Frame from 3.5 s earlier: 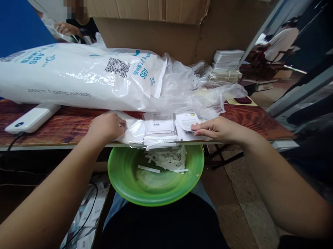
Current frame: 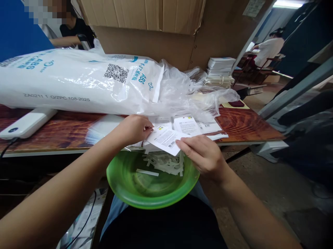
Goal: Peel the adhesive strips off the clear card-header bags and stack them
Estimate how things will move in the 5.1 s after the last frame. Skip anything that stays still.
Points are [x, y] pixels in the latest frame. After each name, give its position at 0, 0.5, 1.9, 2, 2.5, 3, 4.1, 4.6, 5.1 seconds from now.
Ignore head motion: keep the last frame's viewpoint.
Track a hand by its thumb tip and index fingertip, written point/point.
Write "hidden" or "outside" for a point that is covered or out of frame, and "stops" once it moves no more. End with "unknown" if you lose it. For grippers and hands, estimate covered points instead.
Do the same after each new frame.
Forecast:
white printed card: [166, 139] [162, 130] [161, 127] [161, 127] [161, 127] hidden hidden hidden hidden
white printed card: [188, 127] [188, 127] [187, 124] [189, 128] [158, 141] [158, 128] stops
clear plastic bag: [152, 142] [156, 137] [161, 135] [161, 135] hidden hidden hidden hidden hidden
clear plastic bag: hidden hidden [132, 133] [140, 133] [144, 141] [154, 137] [158, 136] [158, 136] hidden
clear plastic bag: hidden hidden hidden hidden hidden hidden [128, 134] [129, 133] [160, 141]
left hand: [152, 129]/[153, 130] [160, 129]/[163, 131] [129, 128]/[128, 127] [138, 131]/[137, 130] [143, 135]/[143, 134] [156, 130]/[159, 129] [119, 132]/[119, 130] [121, 124]/[118, 126] [157, 133]/[158, 134]
right hand: [187, 152]/[175, 144] [168, 136]/[165, 138] [198, 129]/[191, 129] [202, 127]/[193, 125] [177, 147]/[166, 147] [163, 135]/[159, 137] [194, 139]/[186, 133] [200, 142]/[191, 139] [207, 142]/[198, 137]

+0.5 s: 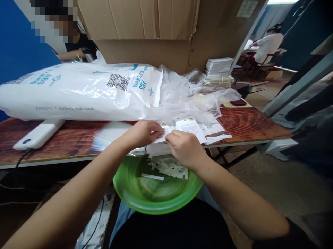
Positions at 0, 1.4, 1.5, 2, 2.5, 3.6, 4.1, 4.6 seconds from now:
white printed card: [190, 129] [188, 127] [191, 130] [160, 145] [160, 132] stops
clear plastic bag: hidden [135, 138] [143, 138] [147, 145] [156, 141] [161, 139] [161, 139] hidden
clear plastic bag: hidden hidden hidden hidden hidden [132, 139] [133, 138] [162, 144]
left hand: [162, 133]/[165, 135] [132, 133]/[131, 132] [141, 135]/[140, 135] [146, 139]/[146, 138] [158, 134]/[161, 133] [123, 138]/[123, 136] [124, 130]/[121, 132] [160, 137]/[160, 137]
right hand: [170, 139]/[167, 142] [200, 131]/[193, 131] [203, 128]/[194, 127] [180, 150]/[168, 151] [165, 138]/[161, 141] [196, 141]/[188, 135] [203, 143]/[194, 141] [210, 143]/[200, 139]

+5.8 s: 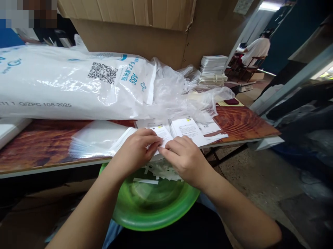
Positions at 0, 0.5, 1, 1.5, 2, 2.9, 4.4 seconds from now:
white printed card: [187, 129] [187, 129] [190, 126] [127, 148] [132, 144] [150, 132] [156, 132]
clear plastic bag: hidden [128, 139] [124, 140] [103, 134] [117, 145] [147, 145] [157, 142]
left hand: [160, 144]/[163, 142] [132, 132]/[131, 125] [114, 140]/[113, 139] [111, 134]/[109, 136] [119, 140]/[118, 141] [149, 142]/[152, 141] [114, 141]/[110, 136]
right hand: [167, 153]/[163, 152] [175, 149]/[175, 130] [202, 136]/[191, 130] [153, 149]/[138, 145] [151, 149]/[140, 144] [155, 147]/[152, 150] [199, 123]/[192, 122]

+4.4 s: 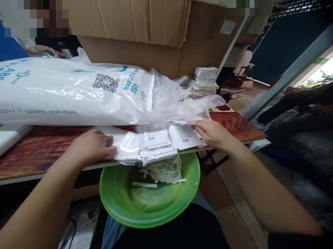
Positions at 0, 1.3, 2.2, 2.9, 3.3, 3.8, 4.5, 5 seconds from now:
white printed card: [184, 131] [129, 141] [156, 140] [155, 142] [155, 142] [155, 142] hidden hidden
white printed card: hidden [185, 135] [185, 135] [185, 135] [198, 126] [194, 136] [165, 148] [161, 139]
clear plastic bag: [124, 144] [115, 149] [153, 149] [157, 150] [157, 150] [157, 150] hidden hidden
clear plastic bag: hidden hidden hidden [122, 143] [121, 143] [135, 143] [154, 151] [156, 151]
left hand: [115, 146]/[111, 142] [108, 138]/[108, 139] [150, 142]/[151, 136] [113, 140]/[108, 141] [112, 139]/[107, 138] [132, 139]/[131, 140] [155, 147]/[155, 148] [153, 142]/[155, 138]
right hand: [193, 128]/[188, 127] [153, 141]/[141, 138] [163, 147]/[165, 135] [192, 150]/[185, 140] [207, 133]/[200, 127] [208, 151]/[206, 147] [177, 164]/[170, 153] [162, 143]/[162, 135]

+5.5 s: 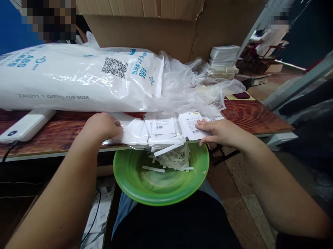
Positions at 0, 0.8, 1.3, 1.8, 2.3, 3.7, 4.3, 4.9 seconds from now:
white printed card: [193, 125] [194, 125] [202, 120] [174, 134] [169, 124] [169, 127] hidden hidden
white printed card: hidden hidden [201, 130] [201, 130] [201, 130] [199, 124] [176, 134] [169, 125]
clear plastic bag: hidden [129, 128] [164, 133] [161, 137] [166, 137] [169, 135] hidden hidden
clear plastic bag: hidden hidden hidden hidden hidden [156, 133] [160, 135] [164, 139]
right hand: [201, 142]/[194, 129] [204, 135]/[197, 134] [225, 128]/[221, 125] [192, 149]/[181, 139] [169, 128]/[171, 118] [222, 127]/[211, 121] [199, 149]/[187, 141] [175, 133]/[171, 136]

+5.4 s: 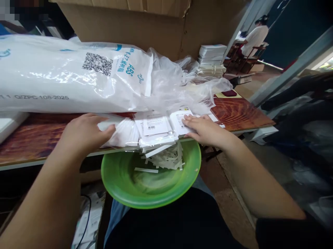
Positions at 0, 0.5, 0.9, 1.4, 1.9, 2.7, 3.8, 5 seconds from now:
white printed card: [182, 121] [182, 121] [185, 121] [170, 148] [166, 141] [161, 127] [158, 124] hidden
white printed card: hidden hidden hidden [188, 124] [188, 124] [188, 124] [186, 124] [172, 143]
clear plastic bag: [122, 131] [123, 131] [122, 130] [146, 138] [152, 138] [158, 138] [159, 133] hidden
clear plastic bag: hidden hidden hidden hidden hidden hidden [122, 130] [153, 135]
left hand: [118, 127]/[113, 123] [115, 129]/[111, 131] [111, 123]/[107, 123] [147, 132]/[147, 133] [152, 129]/[151, 133] [158, 125]/[161, 128] [113, 131]/[100, 130] [158, 132]/[157, 131]
right hand: [188, 133]/[183, 123] [195, 135]/[185, 129] [199, 134]/[190, 131] [202, 160]/[187, 153] [182, 161]/[170, 151] [163, 126]/[163, 123] [196, 135]/[187, 129] [182, 153]/[173, 146]

